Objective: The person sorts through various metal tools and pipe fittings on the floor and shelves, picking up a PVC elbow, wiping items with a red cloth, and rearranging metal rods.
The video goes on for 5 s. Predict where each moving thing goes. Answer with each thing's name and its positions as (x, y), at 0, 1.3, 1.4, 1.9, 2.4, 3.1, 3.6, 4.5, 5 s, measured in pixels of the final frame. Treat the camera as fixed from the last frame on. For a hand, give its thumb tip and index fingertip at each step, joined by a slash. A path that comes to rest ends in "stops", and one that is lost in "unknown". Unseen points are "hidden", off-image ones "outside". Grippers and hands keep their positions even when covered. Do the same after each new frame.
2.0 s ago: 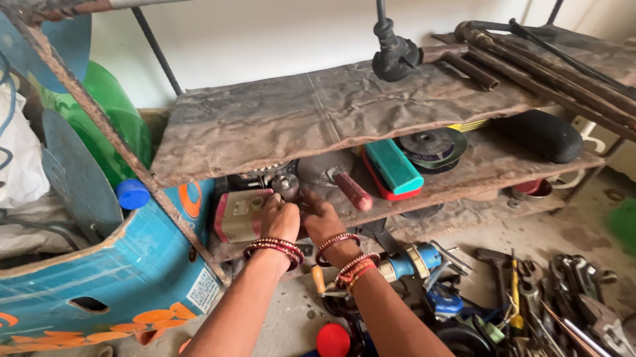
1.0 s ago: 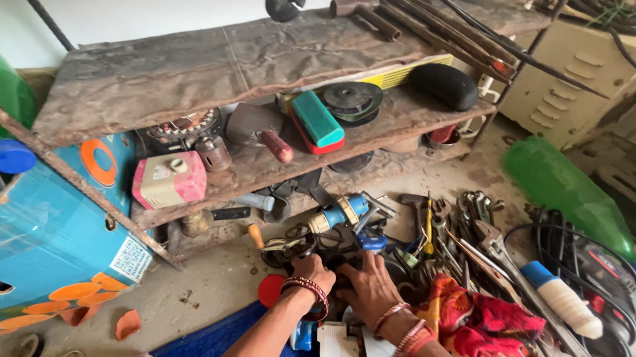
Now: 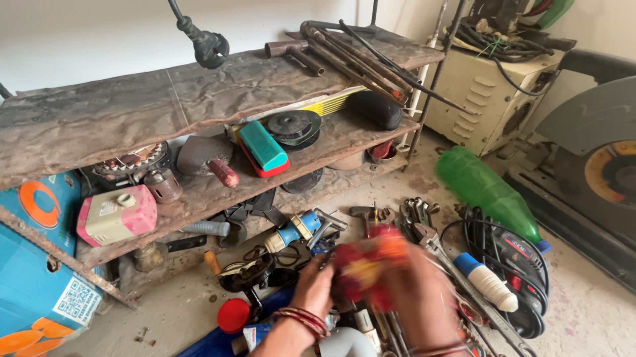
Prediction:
black grinder wheel guard: (336, 270) (212, 233) (199, 230) (197, 184) stops
hand crank tool with wooden handle: (241, 275) (241, 275) (241, 275) (241, 275) (241, 275) (241, 275) (241, 275) (252, 259) (287, 238)
left hand: (336, 262)/(343, 254) (195, 229)/(205, 222) (180, 227)/(191, 220) (195, 202)/(178, 196) (197, 211)/(179, 195) (232, 235)/(236, 220) (257, 262)/(264, 251) (241, 261)/(243, 266) (269, 225)/(291, 237)
right hand: (388, 274)/(392, 254) (238, 245)/(245, 239) (222, 243)/(221, 248) (205, 195)/(209, 200) (204, 204)/(221, 193) (245, 227)/(249, 206) (304, 265)/(303, 248) (280, 260)/(275, 271) (322, 261)/(324, 258)

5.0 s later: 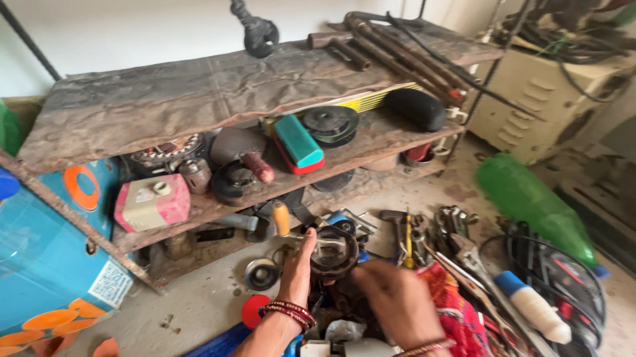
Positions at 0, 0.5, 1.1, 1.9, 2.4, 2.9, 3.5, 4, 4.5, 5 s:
red patterned cloth: (452, 312) (486, 297) (407, 311) (413, 293) (390, 316) (399, 292) stops
hand crank tool with wooden handle: (326, 248) (370, 278) (380, 287) (355, 265) (352, 241) (279, 196) (257, 136) (262, 143) stops
left hand: (307, 232)/(328, 246) (352, 256)/(356, 255) (377, 276)/(357, 267) (332, 240)/(357, 245) (313, 225)/(337, 221) (255, 191)/(283, 193) (247, 143)/(262, 156) (237, 148)/(241, 147) (248, 153)/(244, 154) (252, 149)/(251, 150)
right hand: (363, 276)/(364, 272) (472, 311)/(487, 278) (390, 304)/(410, 306) (412, 308)/(432, 279) (380, 312)/(382, 277) (302, 252)/(303, 231) (280, 154)/(285, 170) (266, 146)/(273, 141) (268, 147)/(274, 144) (277, 189)/(270, 157)

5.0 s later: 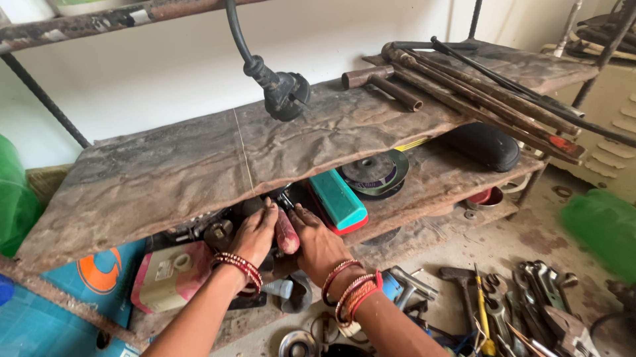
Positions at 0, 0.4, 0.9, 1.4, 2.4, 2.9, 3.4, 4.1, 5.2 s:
left hand: (273, 206)/(272, 202) (267, 223)/(262, 219) outside/(346, 348) outside outside outside outside outside (478, 321)/(492, 329)
right hand: (304, 253)/(294, 214) (327, 253)/(311, 220) outside/(393, 319) outside outside outside outside outside outside

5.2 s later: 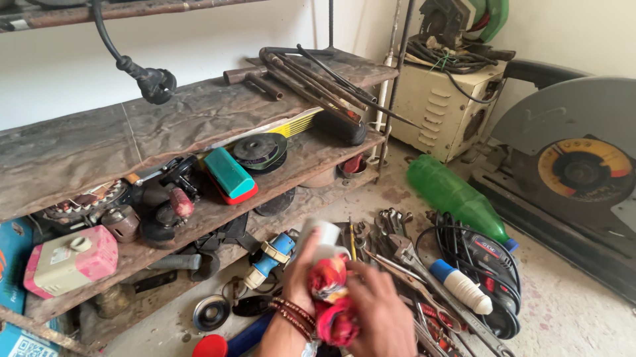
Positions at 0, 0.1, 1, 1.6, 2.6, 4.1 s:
red patterned cloth: (333, 296) (332, 308) (389, 273) (370, 287) (378, 303) (378, 303)
grey PVC elbow: (322, 244) (330, 247) (303, 248) (307, 265) (284, 219) (129, 199)
left hand: (315, 228)/(330, 237) (331, 241)/(333, 248) (284, 225)/(307, 233) (290, 240)/(314, 246) (262, 215)/(263, 207) (117, 227)/(116, 200)
right hand: (343, 318)/(350, 278) (346, 329)/(340, 287) (398, 276)/(389, 250) (386, 277)/(392, 261) (293, 249)/(310, 215) (134, 242)/(131, 216)

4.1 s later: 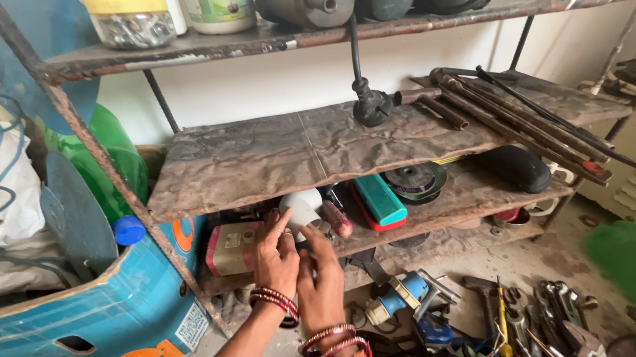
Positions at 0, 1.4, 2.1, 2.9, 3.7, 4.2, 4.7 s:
blue industrial plug with beige collar: (397, 297) (409, 287) (428, 284) outside outside outside outside
left hand: (285, 232)/(290, 208) (394, 323)/(384, 290) (431, 306)/(412, 285) outside/(601, 323) outside outside outside
right hand: (304, 254)/(305, 228) (414, 328)/(426, 289) (444, 291)/(453, 285) outside/(625, 345) outside outside outside

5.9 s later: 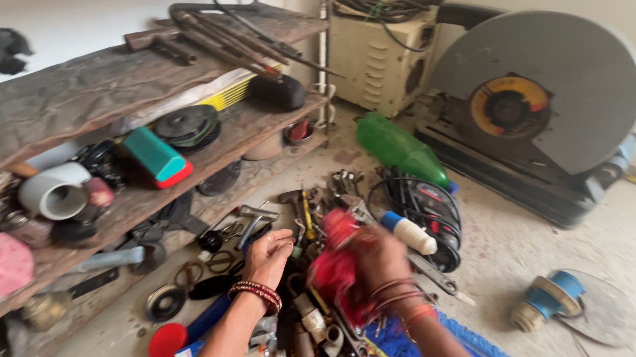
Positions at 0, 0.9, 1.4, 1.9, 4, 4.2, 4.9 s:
red patterned cloth: (340, 268) (397, 265) (375, 255) (325, 284) hidden hidden hidden
adjustable wrench: hidden (323, 294) (305, 253) (283, 227) outside outside outside
left hand: (289, 246)/(290, 235) (314, 276)/(301, 281) (287, 233)/(291, 230) (260, 208)/(263, 205) outside outside outside
right hand: (360, 238)/(361, 235) (407, 249)/(421, 234) (378, 226)/(379, 207) (313, 270)/(326, 250) (337, 6)/(325, 35) outside outside

